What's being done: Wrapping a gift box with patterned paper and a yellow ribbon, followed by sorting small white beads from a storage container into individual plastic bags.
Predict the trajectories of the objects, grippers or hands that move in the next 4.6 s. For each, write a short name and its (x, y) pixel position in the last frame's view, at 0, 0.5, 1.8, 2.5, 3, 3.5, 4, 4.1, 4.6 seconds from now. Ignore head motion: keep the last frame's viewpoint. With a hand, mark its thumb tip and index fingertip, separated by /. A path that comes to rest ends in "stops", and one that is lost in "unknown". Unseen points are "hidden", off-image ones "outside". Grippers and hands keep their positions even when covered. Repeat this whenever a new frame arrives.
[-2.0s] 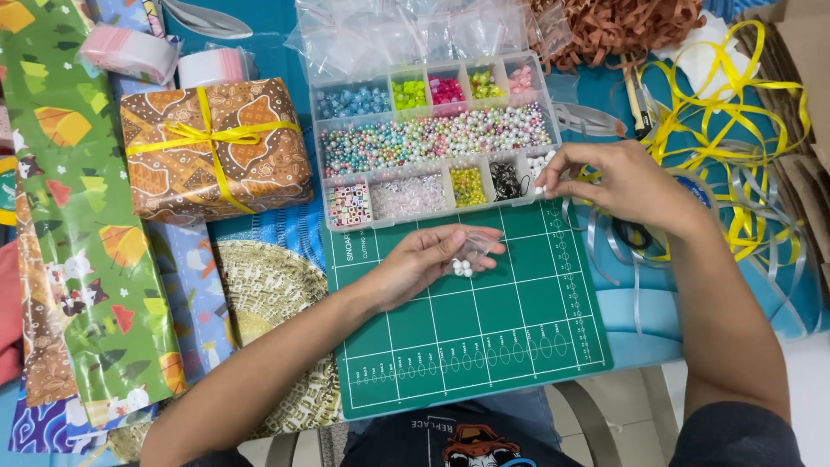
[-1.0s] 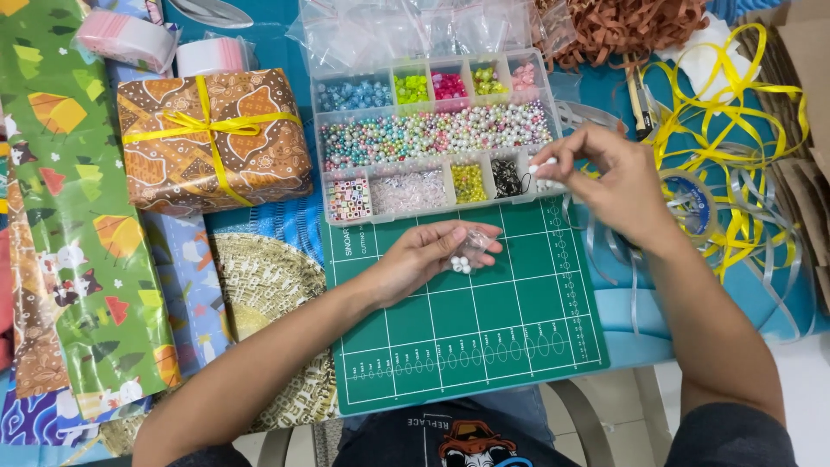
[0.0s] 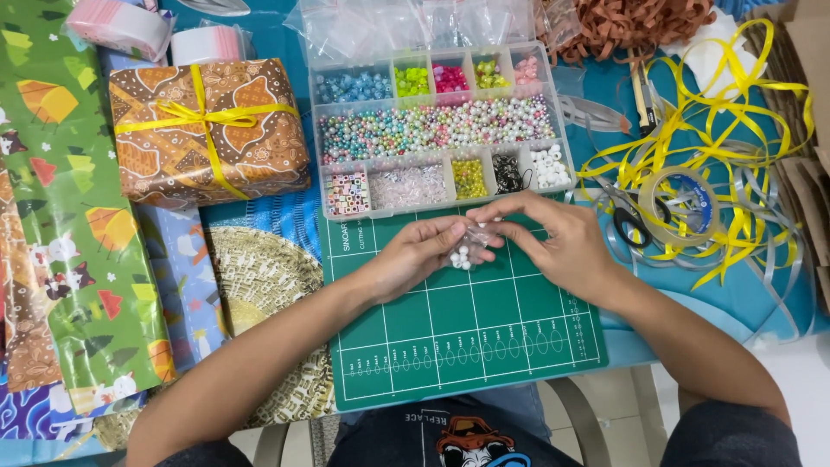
right hand: (491, 227)/(478, 218) (492, 222)/(471, 197) (550, 198)/(541, 168) (552, 201)/(545, 179) (549, 195)/(543, 181) (548, 206)/(547, 183) (542, 194)/(543, 183) (547, 187)/(547, 181) (541, 182)/(544, 183)

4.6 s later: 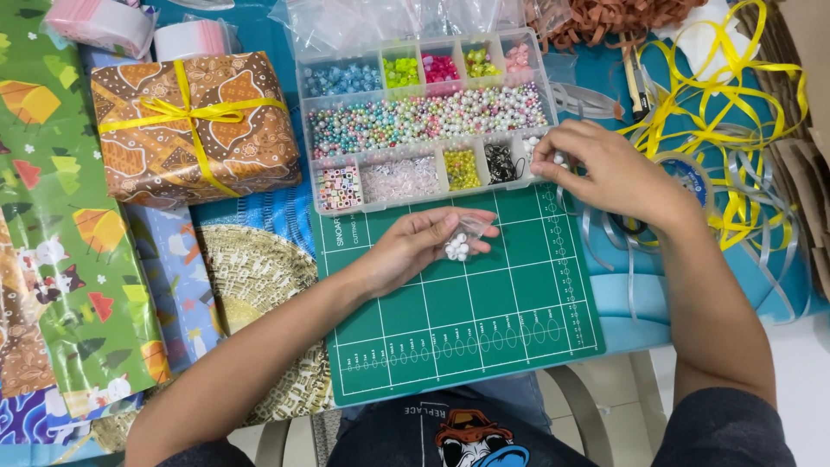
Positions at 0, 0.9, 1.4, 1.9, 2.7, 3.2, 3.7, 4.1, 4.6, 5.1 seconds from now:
small clear zip bag of white beads: (462, 239) (461, 240) (461, 240) (461, 240) (460, 240) (461, 238) (461, 235) (492, 214) (479, 214) (482, 220)
left hand: (458, 220)/(493, 217) (458, 221)/(493, 217) (459, 222)/(494, 217) (459, 222)/(493, 218) (457, 219)/(485, 212) (457, 220)/(484, 209) (452, 217)/(479, 212) (428, 195)/(483, 191) (474, 245)/(490, 211) (476, 242)/(496, 221)
right hand: (535, 171)/(538, 172) (556, 186)/(539, 170) (560, 177)/(549, 173) (546, 156)/(540, 149) (482, 218)/(464, 214) (470, 218)/(455, 208) (471, 219)/(446, 201) (508, 217)/(514, 206) (498, 204)/(497, 198) (493, 208)/(494, 201)

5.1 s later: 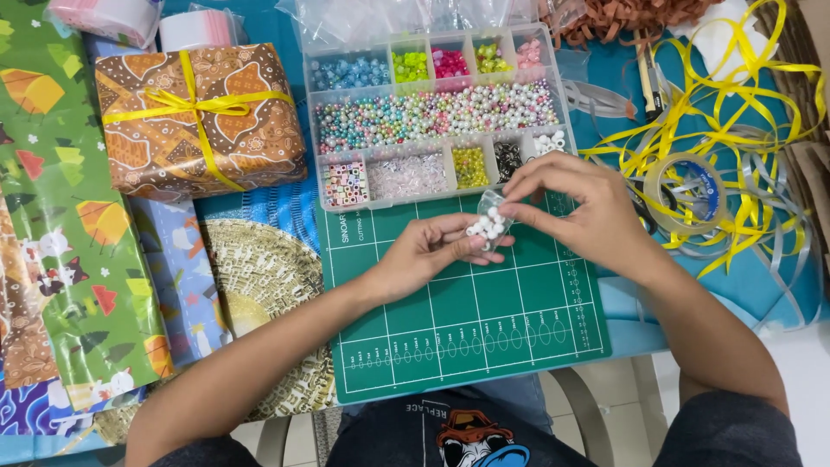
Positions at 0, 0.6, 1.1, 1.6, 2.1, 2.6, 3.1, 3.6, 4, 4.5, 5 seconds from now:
small clear zip bag of white beads: (490, 221) (526, 225) (518, 230) stops
small clear zip bag: hidden hidden hidden hidden outside (460, 246) (468, 256) (474, 236) (470, 246) (462, 251) (465, 244)
left hand: (484, 242)/(505, 222) (477, 238)/(489, 216) (478, 238)/(490, 222) (473, 240)/(486, 226) (473, 241)/(488, 228) (447, 203)/(495, 215) (480, 252)/(497, 238) (470, 231)/(493, 219) (481, 251)/(493, 230) (489, 268)/(503, 244) (472, 230)/(495, 222)
right hand: (502, 209)/(503, 202) (540, 213)/(539, 193) (527, 203)/(532, 190) outside outside (472, 242)/(477, 217) (475, 252)/(483, 226) (480, 235)/(485, 212) (483, 255)/(476, 241) (501, 311)/(486, 274) (477, 243)/(483, 241)

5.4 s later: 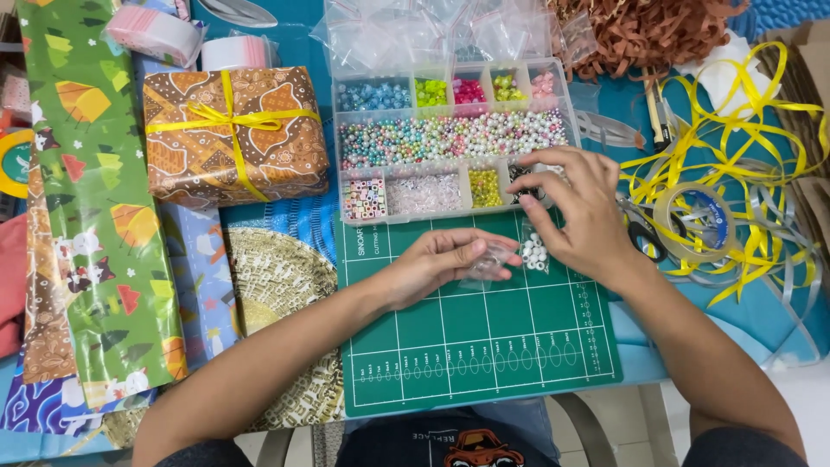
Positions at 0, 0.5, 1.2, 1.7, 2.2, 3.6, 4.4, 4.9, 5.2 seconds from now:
left hand: (486, 242)/(516, 244) (469, 229)/(499, 231) (468, 239)/(503, 246) stops
right hand: (521, 197)/(514, 190) (497, 161)/(504, 155) (491, 198)/(490, 200) (491, 201)/(490, 197) (492, 224)/(492, 218) (489, 206)/(489, 190) (492, 197)/(497, 195) (492, 197)/(492, 198) (488, 200)/(489, 191)

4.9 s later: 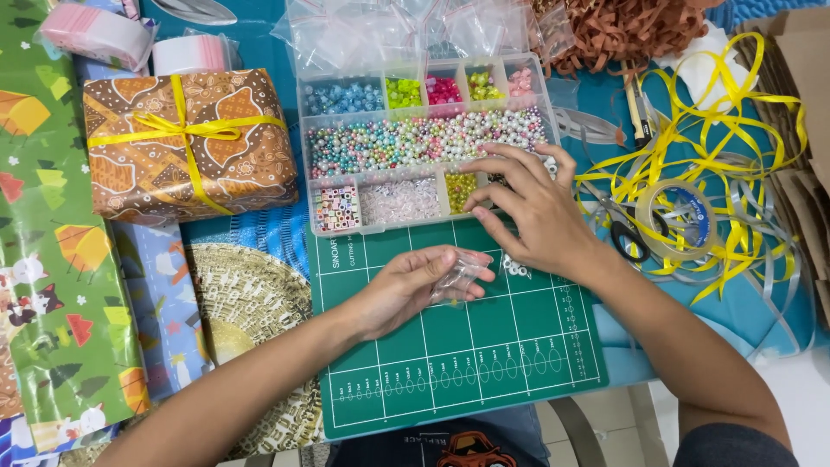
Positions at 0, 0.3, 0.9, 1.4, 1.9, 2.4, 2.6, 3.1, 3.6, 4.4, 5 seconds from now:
left hand: (452, 252)/(488, 258) (452, 251)/(488, 257) (453, 252)/(488, 258) (454, 253)/(488, 259) (454, 252)/(488, 260) (453, 254)/(488, 262) (453, 255)/(489, 262) (452, 253)/(484, 264) (450, 251)/(481, 261) (439, 239)/(475, 249) (439, 248)/(482, 251)
right hand: (470, 207)/(471, 206) (466, 210)/(468, 199) (471, 207)/(470, 202) (469, 206)/(475, 208) (470, 209)/(475, 204) (459, 205)/(469, 195) (459, 200)/(467, 195) (470, 248)/(466, 245) (471, 242)/(464, 243) (464, 231)/(457, 206) (477, 214)/(464, 206)

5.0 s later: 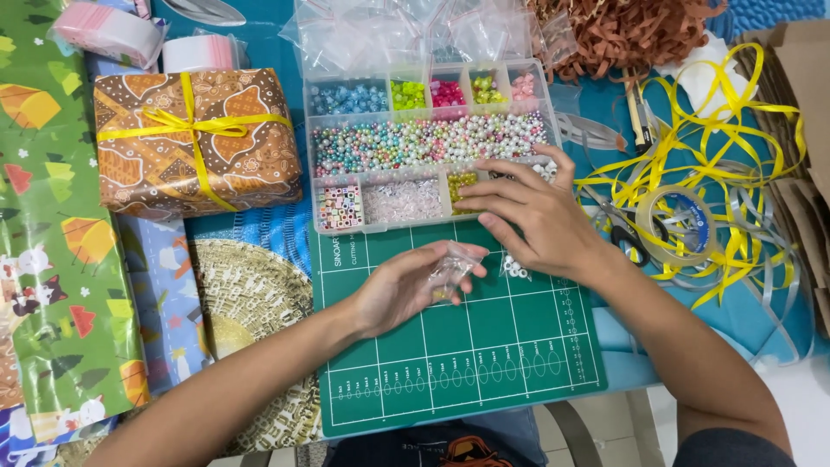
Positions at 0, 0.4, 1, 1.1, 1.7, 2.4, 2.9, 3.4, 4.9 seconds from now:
right hand: (478, 215)/(465, 208) (515, 215)/(471, 242) (520, 221)/(475, 249) (522, 221)/(474, 249) (514, 237)/(474, 248) (491, 221)/(470, 200) (476, 201)/(470, 200) (463, 197)/(473, 192) (455, 199)/(463, 188)

